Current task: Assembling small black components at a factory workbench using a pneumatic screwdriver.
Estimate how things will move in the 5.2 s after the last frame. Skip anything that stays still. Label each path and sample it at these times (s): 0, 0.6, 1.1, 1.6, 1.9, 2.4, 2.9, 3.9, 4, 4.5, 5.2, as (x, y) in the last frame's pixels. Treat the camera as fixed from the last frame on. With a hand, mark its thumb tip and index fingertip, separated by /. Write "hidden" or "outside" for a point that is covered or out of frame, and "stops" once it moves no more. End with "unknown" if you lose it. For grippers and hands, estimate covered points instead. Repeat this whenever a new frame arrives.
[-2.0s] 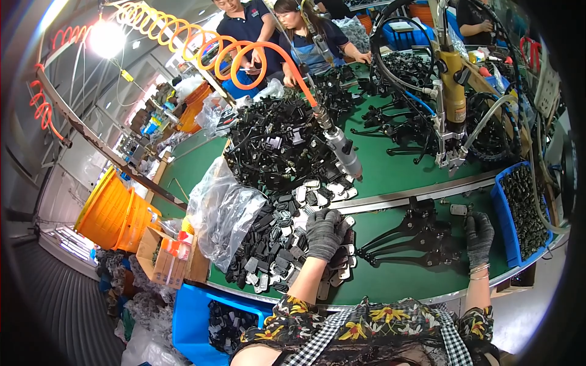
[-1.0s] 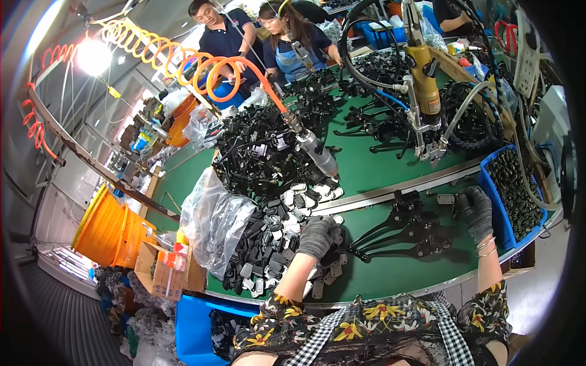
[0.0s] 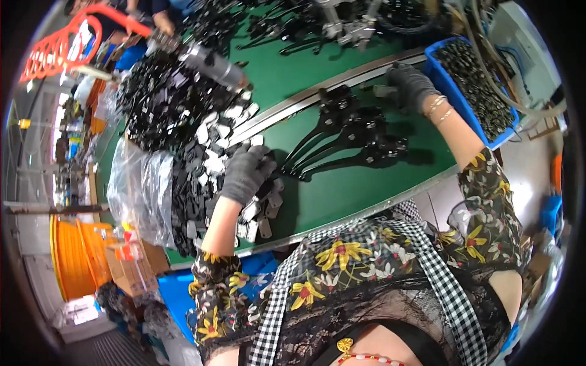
white rectangular gasket insert: (384, 91) (395, 84) (388, 100) (364, 102) (363, 108) (361, 111) (316, 118) hidden hidden hidden hidden
black reservoir cover: hidden hidden hidden hidden hidden hidden (292, 133) (338, 112) (348, 115) (348, 117) (336, 95)
left hand: (267, 164)/(264, 149) (251, 151)/(242, 143) (277, 186)/(255, 159) (206, 149)/(197, 149) (201, 150)/(201, 149) (210, 155)/(204, 154) (278, 135)/(280, 119) (320, 111)/(325, 103) (325, 115)/(328, 105) (333, 117)/(332, 107) (327, 96)/(326, 90)
right hand: (387, 91)/(391, 78) (413, 79)/(409, 70) (415, 90)/(410, 81) (397, 87)/(393, 80) (385, 94)/(382, 90) (377, 99)/(372, 96) (339, 106)/(332, 101) (357, 121)/(353, 105) (361, 126)/(358, 106) (364, 106)/(361, 98) (345, 87)/(346, 80)

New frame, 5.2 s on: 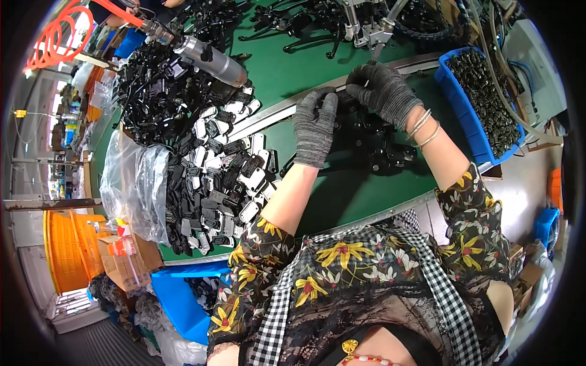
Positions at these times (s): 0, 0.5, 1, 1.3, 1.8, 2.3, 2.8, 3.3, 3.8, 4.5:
black reservoir cover: hidden hidden hidden hidden (248, 125) (276, 117) (306, 109) (329, 112) (352, 120) (375, 113)
left hand: (333, 98)/(332, 91) (287, 156)/(283, 150) (199, 174)/(193, 168) (196, 165)/(189, 158) (246, 128)/(256, 120) (279, 116)/(291, 112) (303, 116)/(305, 104) (320, 114)/(320, 99) (333, 118)/(339, 104) (352, 139)/(345, 125)
right hand: (352, 89)/(354, 82) (296, 122)/(289, 111) (260, 163)/(253, 154) (252, 157)/(244, 149) (261, 136)/(261, 119) (302, 133)/(291, 116) (318, 110)/(318, 98) (345, 91)/(341, 97) (364, 104)/(361, 99) (385, 106)/(386, 98)

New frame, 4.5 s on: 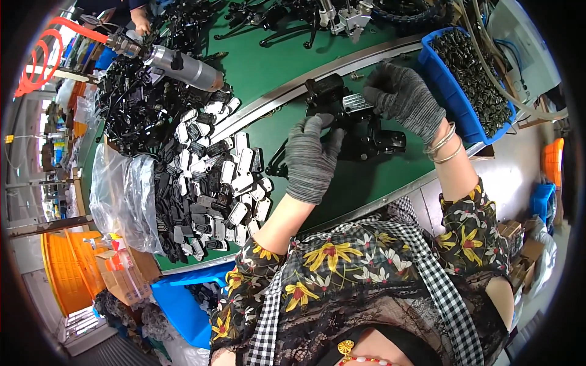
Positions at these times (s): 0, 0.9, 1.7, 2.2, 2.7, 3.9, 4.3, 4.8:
black reservoir cover: hidden hidden hidden hidden (305, 125) (386, 139) (384, 140) (384, 146)
white rectangular gasket insert: hidden hidden (255, 149) (276, 134) (304, 115) hidden hidden hidden
left hand: (335, 130)/(327, 117) (282, 194)/(276, 183) (214, 180)/(204, 175) (258, 138)/(248, 129) (293, 126)/(293, 117) (354, 157)/(349, 139) (360, 168)/(352, 148) (384, 168)/(360, 128)
right hand: (367, 92)/(367, 84) (252, 147)/(242, 142) (257, 137)/(254, 133) (263, 122)/(257, 124) (313, 119)/(311, 110) (395, 128)/(397, 125) (396, 131)/(400, 122) (398, 104)/(402, 95)

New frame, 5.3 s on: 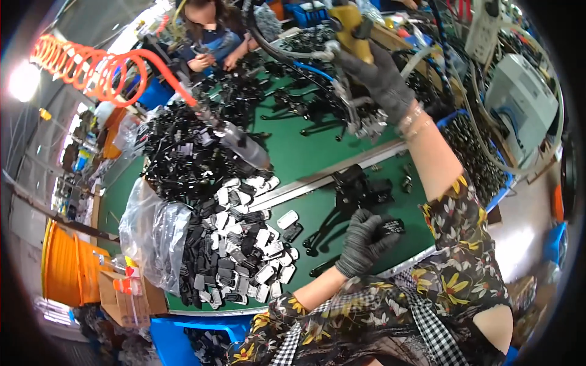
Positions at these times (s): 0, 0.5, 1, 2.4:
yellow pneumatic screwdriver: (354, 46) (418, 137) (409, 145) (402, 171)
right hand: (347, 60)/(343, 49) (417, 184)/(410, 168) (423, 193)/(417, 171) (407, 180)/(394, 137)

